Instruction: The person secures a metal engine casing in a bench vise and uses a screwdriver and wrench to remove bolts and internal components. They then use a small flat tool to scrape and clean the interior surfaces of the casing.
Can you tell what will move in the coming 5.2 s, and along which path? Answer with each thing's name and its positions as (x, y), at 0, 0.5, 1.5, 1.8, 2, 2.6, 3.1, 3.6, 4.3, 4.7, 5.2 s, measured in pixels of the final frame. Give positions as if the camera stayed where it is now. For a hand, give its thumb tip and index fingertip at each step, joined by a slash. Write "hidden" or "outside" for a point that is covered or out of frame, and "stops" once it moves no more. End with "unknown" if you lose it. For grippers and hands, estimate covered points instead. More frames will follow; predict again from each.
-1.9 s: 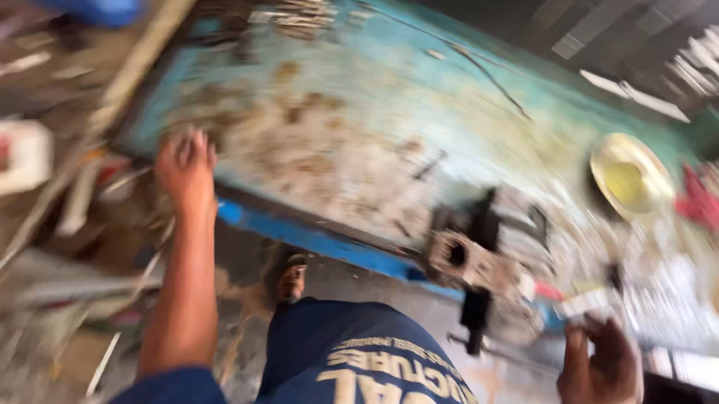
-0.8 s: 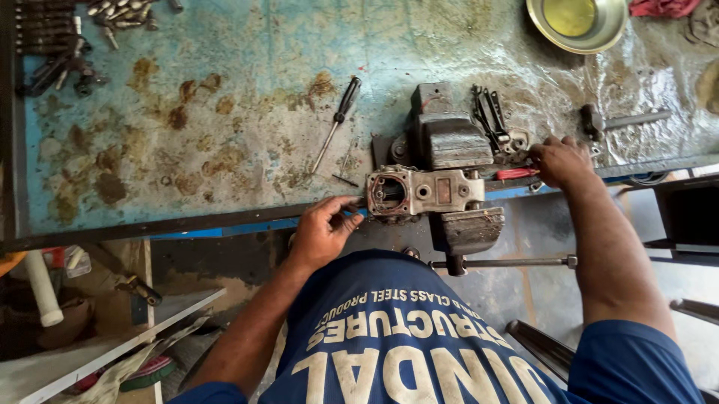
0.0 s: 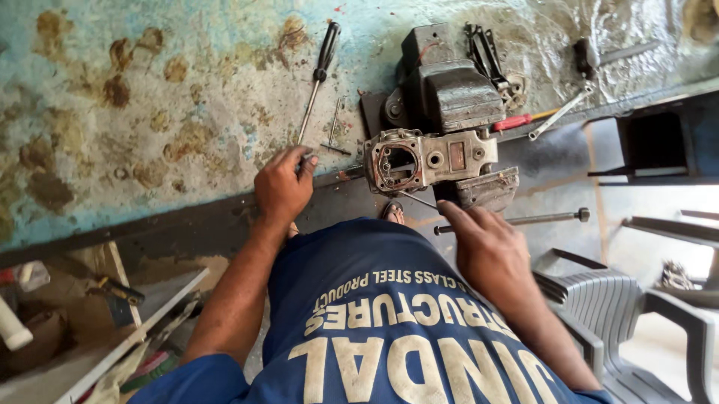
flat metal scraper with green handle: (472, 224) (491, 229) (506, 233) (481, 249) (478, 254) (455, 258) (488, 250) (509, 197) (499, 209) (514, 183) (516, 195)
left hand: (313, 158)/(306, 151) (320, 174)/(314, 167) (329, 176)/(318, 163) (329, 177)/(317, 163) (329, 177)/(318, 165) (329, 179)/(318, 166) (330, 181)/(318, 168) (332, 179)/(321, 165) stops
right hand: (471, 226)/(449, 201) (449, 204)/(456, 195) (452, 215)/(460, 190) (436, 216)/(445, 216) (435, 221)/(443, 220) (413, 233)/(423, 229) (435, 222)/(449, 222) (450, 208)/(459, 195) (436, 210)/(436, 178) (461, 197)/(470, 210) (449, 205)/(452, 207)

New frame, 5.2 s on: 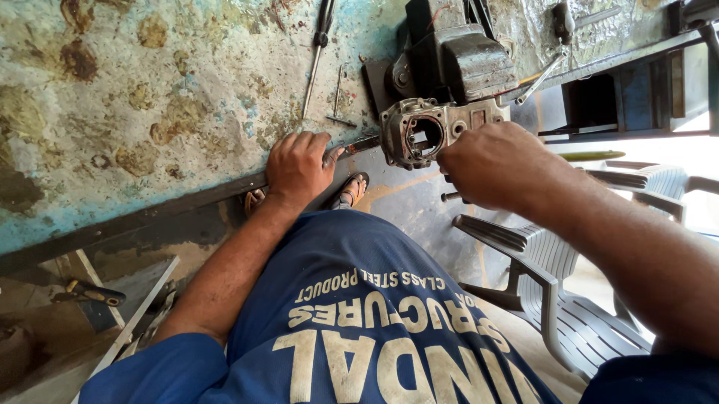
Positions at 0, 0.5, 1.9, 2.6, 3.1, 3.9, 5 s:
flat metal scraper with green handle: (528, 158) (538, 171) (511, 198) (520, 168) (522, 183) (469, 192) (462, 255)
left hand: (339, 151)/(326, 137) (341, 153)/(329, 139) (335, 154)/(324, 142) (335, 155)/(323, 143) (335, 155)/(323, 143) (320, 149)/(311, 136) (412, 145)/(416, 131)
right hand: (465, 171)/(465, 173) (476, 175)/(465, 160) (466, 175)/(458, 155) (474, 167)/(462, 139) (469, 168)/(463, 141) (427, 182)/(430, 168) (435, 235)/(436, 229)

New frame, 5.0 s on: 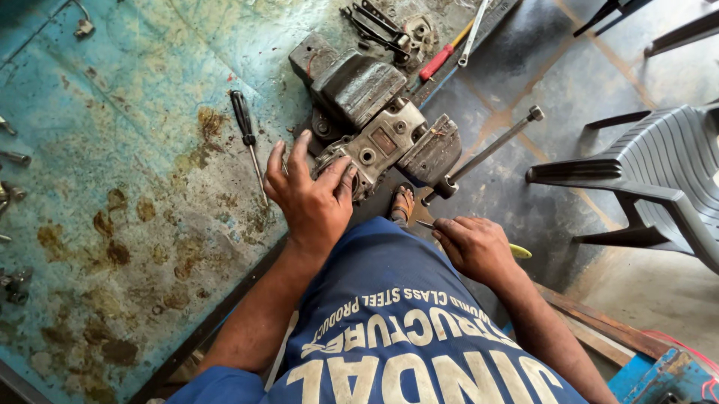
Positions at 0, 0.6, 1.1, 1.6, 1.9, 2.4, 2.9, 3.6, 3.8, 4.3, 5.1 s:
flat metal scraper with green handle: (476, 239) (477, 233) (482, 237) (475, 230) (470, 230) (473, 229) hidden hidden hidden (278, 267) (441, 199)
left hand: (354, 175)/(348, 163) (365, 181)/(361, 177) (344, 168)/(331, 148) (331, 166)/(328, 156) (333, 167)/(329, 158) (328, 172)/(325, 160) (326, 172)/(324, 161) (338, 277)/(333, 239) (326, 323)/(326, 257) (280, 273)/(282, 252) (393, 278)/(391, 224)
right hand: (438, 234)/(439, 226) (439, 231)/(440, 223) (446, 233)/(446, 226) (436, 230)/(436, 221) (433, 232)/(434, 223) (434, 231)/(436, 222) (483, 229)/(479, 217) (401, 233)/(396, 225) (344, 270)/(337, 262) (342, 284)/(328, 261) (396, 160)/(397, 149)

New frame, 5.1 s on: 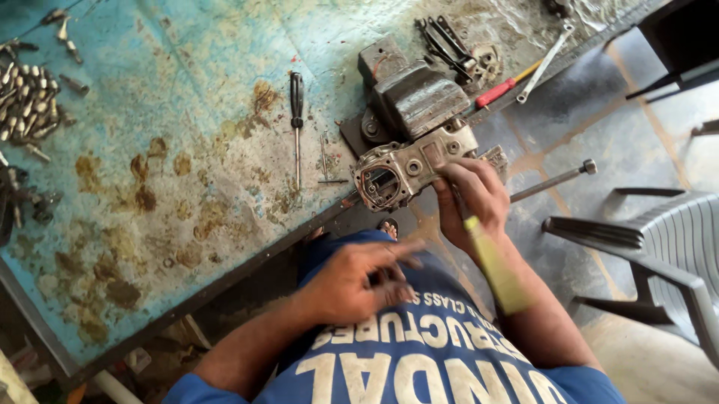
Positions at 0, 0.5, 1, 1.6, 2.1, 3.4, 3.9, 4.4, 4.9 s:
flat metal scraper with green handle: (474, 228) (429, 244) (400, 254) (396, 263) (414, 254) (429, 252) (447, 287) (453, 301) (442, 302)
left hand: (412, 294)/(420, 240) (334, 232)/(339, 207) (329, 225)/(336, 204) (327, 217)/(330, 196) (332, 216)/(336, 196) (351, 193)/(350, 166) (349, 185)/(350, 171) (342, 204)/(350, 184) (352, 216)/(348, 187)
right hand: (439, 179)/(443, 170) (393, 198)/(397, 191) (386, 206)/(383, 194) (377, 216)/(372, 203) (379, 215)/(372, 206) (399, 203)/(396, 195) (421, 234)/(423, 228) (430, 250)/(433, 245) (418, 255)/(420, 249)

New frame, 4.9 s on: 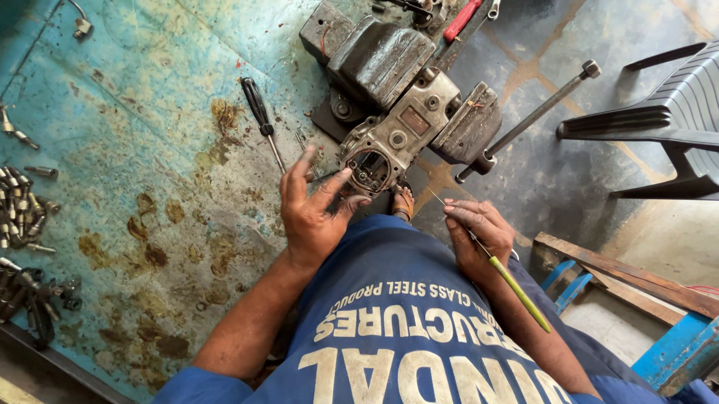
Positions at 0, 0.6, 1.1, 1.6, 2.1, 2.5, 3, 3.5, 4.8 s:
flat metal scraper with green handle: (491, 257) (488, 261) (486, 259) (485, 258) (489, 258) (489, 259) (489, 257) (483, 246) (461, 165)
left hand: (365, 201)/(350, 173) (380, 221)/(354, 186) (387, 234)/(363, 193) (384, 232)/(355, 186) (390, 242)/(372, 196) (383, 237)/(360, 192) (382, 238)/(360, 195) (375, 221)/(322, 162) (383, 199)/(351, 152)
right hand: (448, 216)/(449, 209) (446, 220)/(445, 214) (442, 221)/(442, 214) (441, 219)/(441, 212) (442, 219)/(443, 213) (445, 220)/(444, 214) (444, 219)/(444, 213) (432, 212)/(429, 202) (414, 176)/(405, 179)

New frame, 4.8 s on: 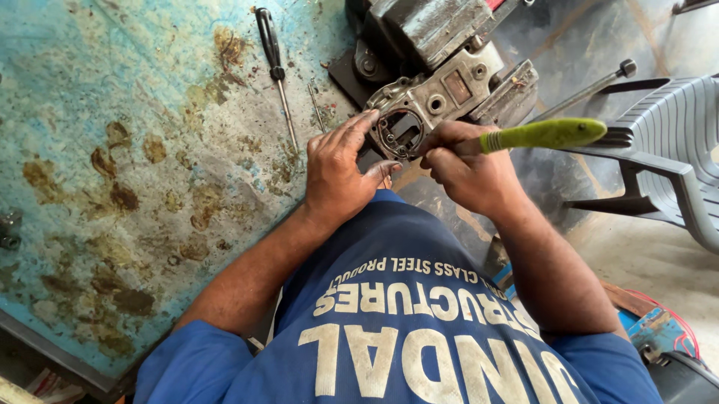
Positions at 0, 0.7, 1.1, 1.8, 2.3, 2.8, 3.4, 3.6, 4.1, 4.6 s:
flat metal scraper with green handle: (490, 141) (485, 120) (499, 145) (540, 154) (528, 118) (508, 113) (510, 54) (495, 13) outside (542, 108)
left hand: (397, 168)/(374, 111) (406, 171)/(378, 110) (406, 165)/(377, 107) (377, 112)/(373, 105) (378, 118)/(374, 113) (325, 156)/(319, 155) (317, 140)/(308, 143) stops
right hand: (438, 147)/(427, 149) (440, 133)/(429, 139) (448, 142)/(435, 143) (469, 127)/(466, 116) (454, 112)/(447, 110) (442, 105)/(431, 105) (442, 78)/(428, 80) (440, 58)/(431, 67) (438, 32)/(435, 48) (467, 95)/(467, 89)

